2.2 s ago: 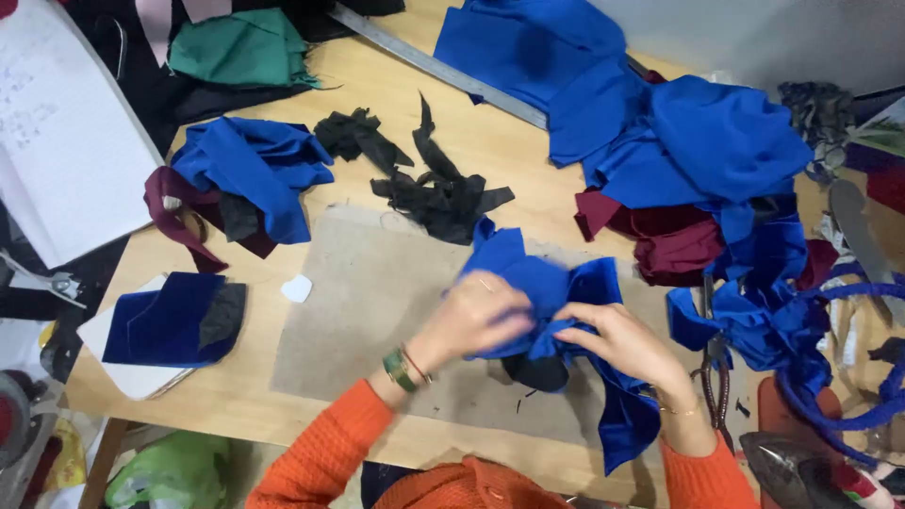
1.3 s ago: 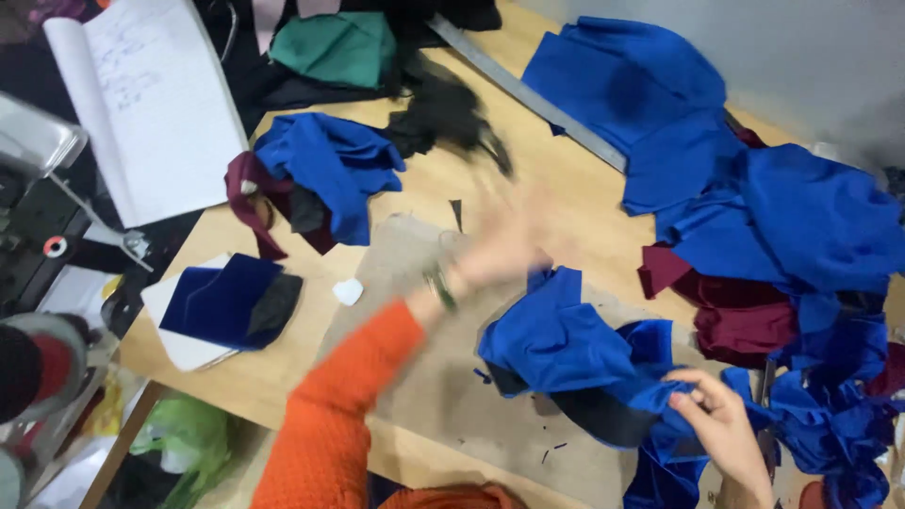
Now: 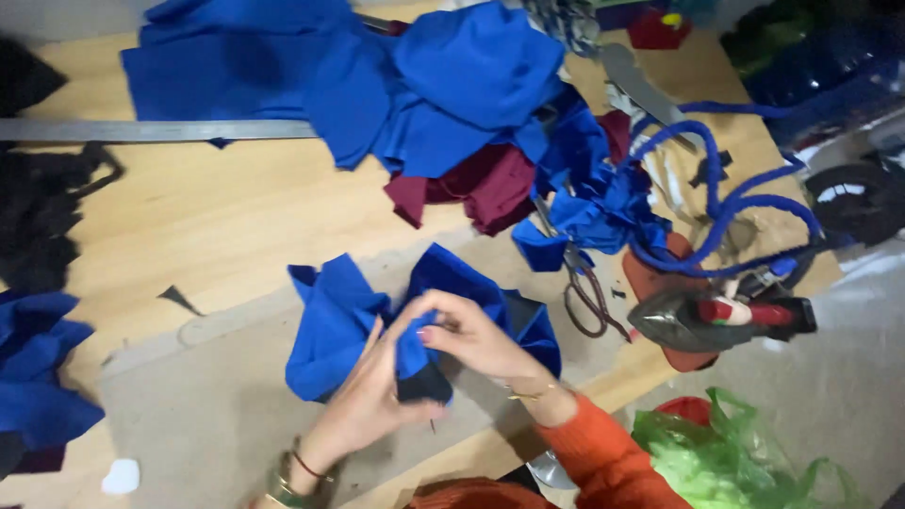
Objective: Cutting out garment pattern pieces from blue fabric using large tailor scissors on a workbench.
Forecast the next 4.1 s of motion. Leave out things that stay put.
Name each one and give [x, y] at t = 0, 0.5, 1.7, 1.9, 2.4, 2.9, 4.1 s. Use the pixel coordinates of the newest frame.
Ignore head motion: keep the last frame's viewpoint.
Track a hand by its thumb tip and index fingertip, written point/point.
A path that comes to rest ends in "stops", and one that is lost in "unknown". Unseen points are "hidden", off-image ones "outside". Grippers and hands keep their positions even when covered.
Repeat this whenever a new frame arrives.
blue velvet garment piece with black band: [375, 346] [187, 372] [203, 351] [200, 363] [184, 394] stops
crumpled blue velvet piece: [474, 297] [287, 361] [279, 359] [282, 362] [263, 355] stops
large blue fabric with black patches: [474, 68] [474, 68] [552, 42] [488, 170] [448, 161] [448, 161] [466, 174]
left hand: [447, 412]/[421, 303] [98, 303]/[75, 287] [204, 387]/[145, 351] [213, 376]/[143, 371] [426, 357]/[413, 342] [452, 406]/[453, 390] [407, 290]/[416, 287]
right hand: [414, 331]/[402, 323] [547, 180]/[551, 159] [574, 171]/[554, 165] [584, 323]/[556, 321] [475, 309]/[478, 282] [477, 316]/[492, 289] [535, 382]/[535, 349]

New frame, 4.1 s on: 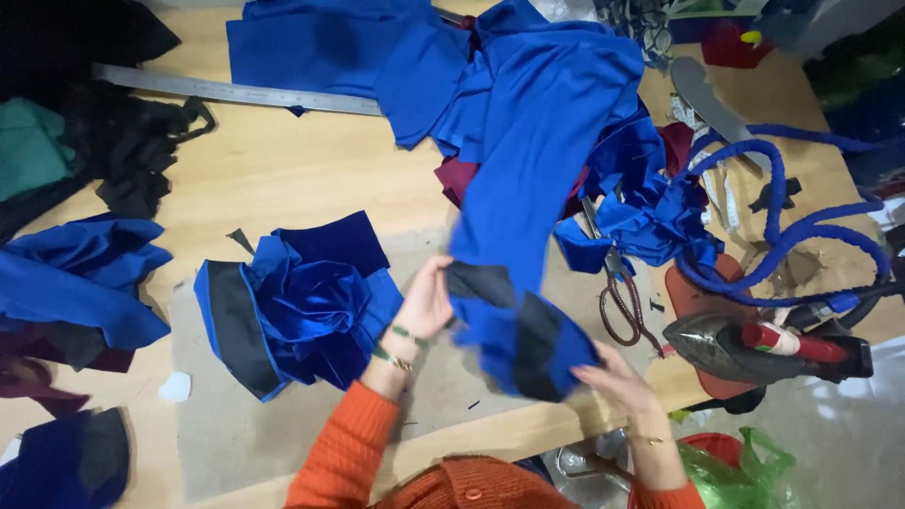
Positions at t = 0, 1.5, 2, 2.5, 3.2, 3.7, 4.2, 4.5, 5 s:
large blue fabric with black patches: [526, 156] [504, 165] [514, 134] [507, 128] [514, 136] [500, 140] stops
large tailor scissors: [615, 276] [615, 276] [615, 276] [615, 276] [615, 276] [617, 270] [668, 367] [600, 457] [458, 473]
left hand: [453, 259]/[462, 258] [426, 234]/[414, 236] [400, 196]/[374, 181] [439, 336]/[451, 311] [458, 350]/[444, 341] [571, 374]/[573, 321] [498, 300]/[485, 253] [457, 376]/[459, 326] [436, 342]/[445, 322]
right hand: [565, 365]/[568, 336] [511, 238]/[520, 237] [479, 198]/[490, 183] [536, 344]/[551, 344] [573, 359]/[579, 340] [623, 318]/[632, 291] [682, 429]/[710, 404] [602, 480]/[573, 473] [486, 490]/[441, 463]

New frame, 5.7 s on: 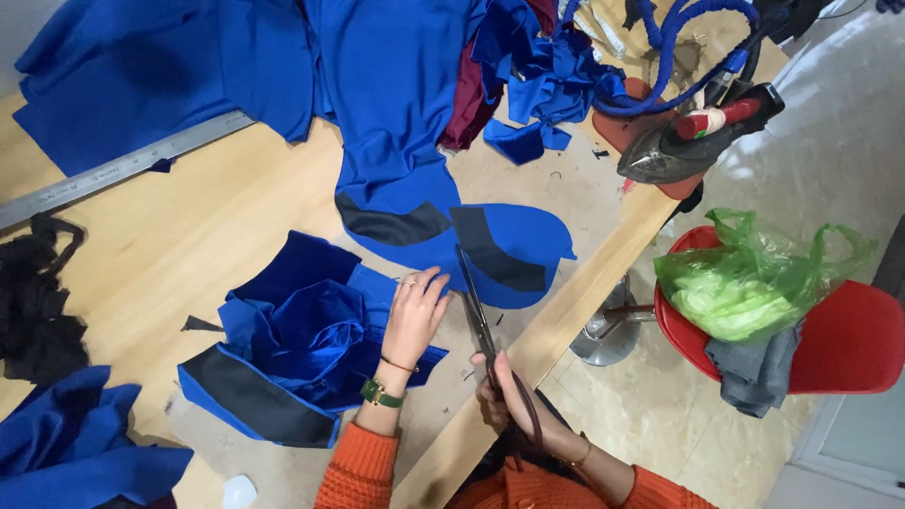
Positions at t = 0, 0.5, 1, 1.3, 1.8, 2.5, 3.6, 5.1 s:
large blue fabric with black patches: [393, 85] [393, 85] [393, 85] [393, 85] [393, 85] [393, 85] [411, 36] [402, 26]
large tailor scissors: [489, 353] [475, 329] [472, 328] [474, 326] [483, 310] [568, 247] [549, 162] [525, 130]
small rounded blue piece with black strip: hidden hidden hidden hidden hidden [508, 255] [508, 255] [477, 257]
left hand: [450, 295]/[448, 277] [443, 297]/[438, 275] [437, 295]/[435, 284] [438, 295]/[436, 284] [437, 296]/[435, 286] [449, 292]/[437, 274] [353, 104]/[353, 109] [425, 252]/[413, 242]
right hand: [500, 347]/[470, 362] [490, 327]/[462, 353] [486, 317]/[450, 342] [488, 316]/[454, 343] [491, 295]/[467, 326] [570, 251]/[558, 249] [553, 178]/[535, 162] [497, 223]/[493, 213]

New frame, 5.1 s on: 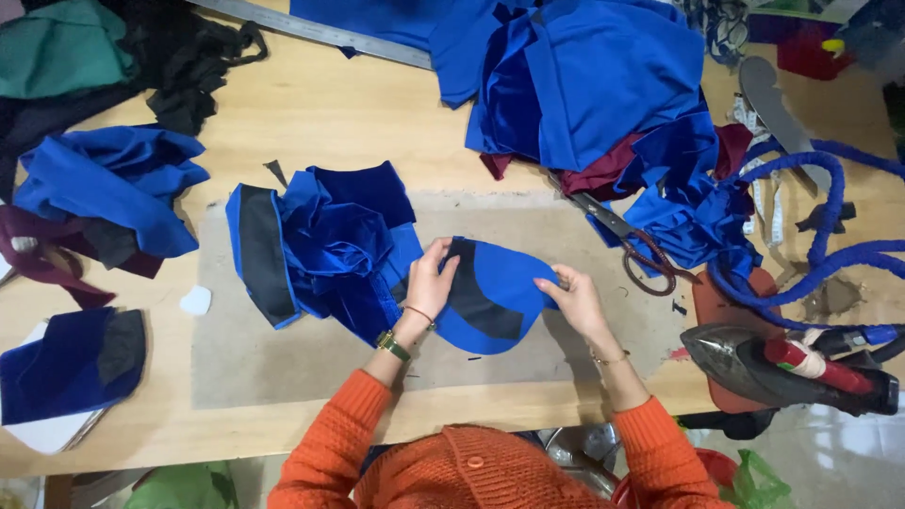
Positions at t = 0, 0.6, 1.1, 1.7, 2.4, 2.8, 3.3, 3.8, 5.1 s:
blue velvet garment piece with black band: [271, 254] [271, 254] [273, 242] [273, 252] [278, 331] [366, 311] [342, 314] [354, 385] [327, 282]
crumpled blue velvet piece: [344, 247] [344, 247] [344, 247] [317, 50] [295, 69] stops
left hand: [457, 256]/[455, 240] [468, 290]/[468, 258] [299, 273]/[233, 249] [173, 281]/[156, 256] [221, 281]/[220, 248] [311, 286]/[312, 278] [243, 261]/[242, 249] [294, 375]/[312, 381] [363, 356]/[352, 355]
right hand: [530, 283]/[534, 272] [480, 315]/[488, 272] [412, 310]/[415, 264] [320, 61]/outside [289, 314]/[276, 292] [371, 270]/[359, 252] [402, 409]/[389, 392] [317, 392]/[257, 349] [451, 310]/[449, 303]

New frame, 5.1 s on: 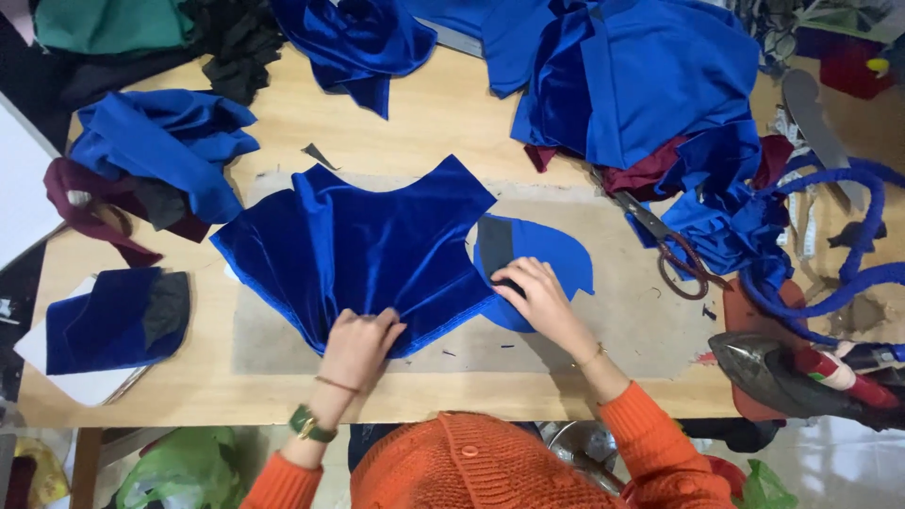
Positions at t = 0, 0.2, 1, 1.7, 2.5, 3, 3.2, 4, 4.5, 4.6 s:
blue velvet garment piece with black band: [371, 254] [367, 257] [361, 333] [405, 287] [421, 281] [418, 282] [417, 284] [420, 281] stops
left hand: [406, 328]/[394, 326] [416, 311]/[404, 303] [415, 356]/[402, 344] [431, 246]/[427, 234] [476, 237]/[468, 233] [465, 243]/[472, 215] [452, 237]/[453, 207] [425, 229]/[419, 216] [472, 232]/[468, 226] [476, 233]/[474, 226]
right hand: [496, 290]/[495, 283] [471, 285]/[467, 271] [497, 337]/[495, 323] [535, 281]/[538, 274] [548, 303]/[556, 296] [535, 322]/[548, 302] [533, 329]/[538, 310] [536, 326]/[529, 316] [544, 315]/[534, 302] [547, 316]/[537, 304]

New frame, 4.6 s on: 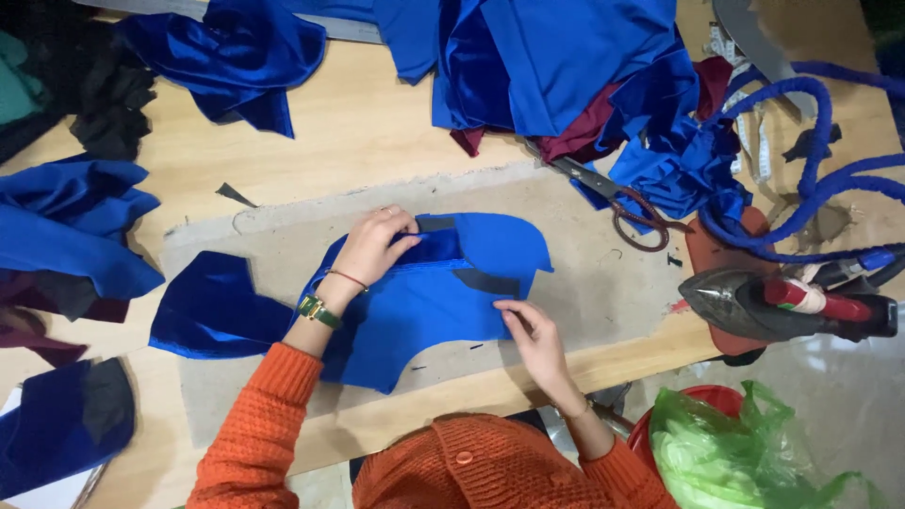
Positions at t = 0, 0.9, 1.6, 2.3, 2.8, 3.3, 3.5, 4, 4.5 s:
left hand: [417, 242]/[413, 236] [381, 245]/[373, 228] [413, 259]/[408, 233] [451, 269]/[442, 258] [453, 276]/[456, 255] [461, 292]/[454, 264] [440, 250]/[437, 242] [438, 245]/[431, 234] [437, 241]/[434, 234]
right hand: [507, 314]/[494, 305] [495, 336]/[486, 321] [502, 327]/[494, 316] [476, 317]/[482, 281] [483, 322]/[487, 286] [503, 323]/[511, 289] [510, 305]/[516, 284] [504, 301]/[519, 289] [508, 297]/[515, 295]

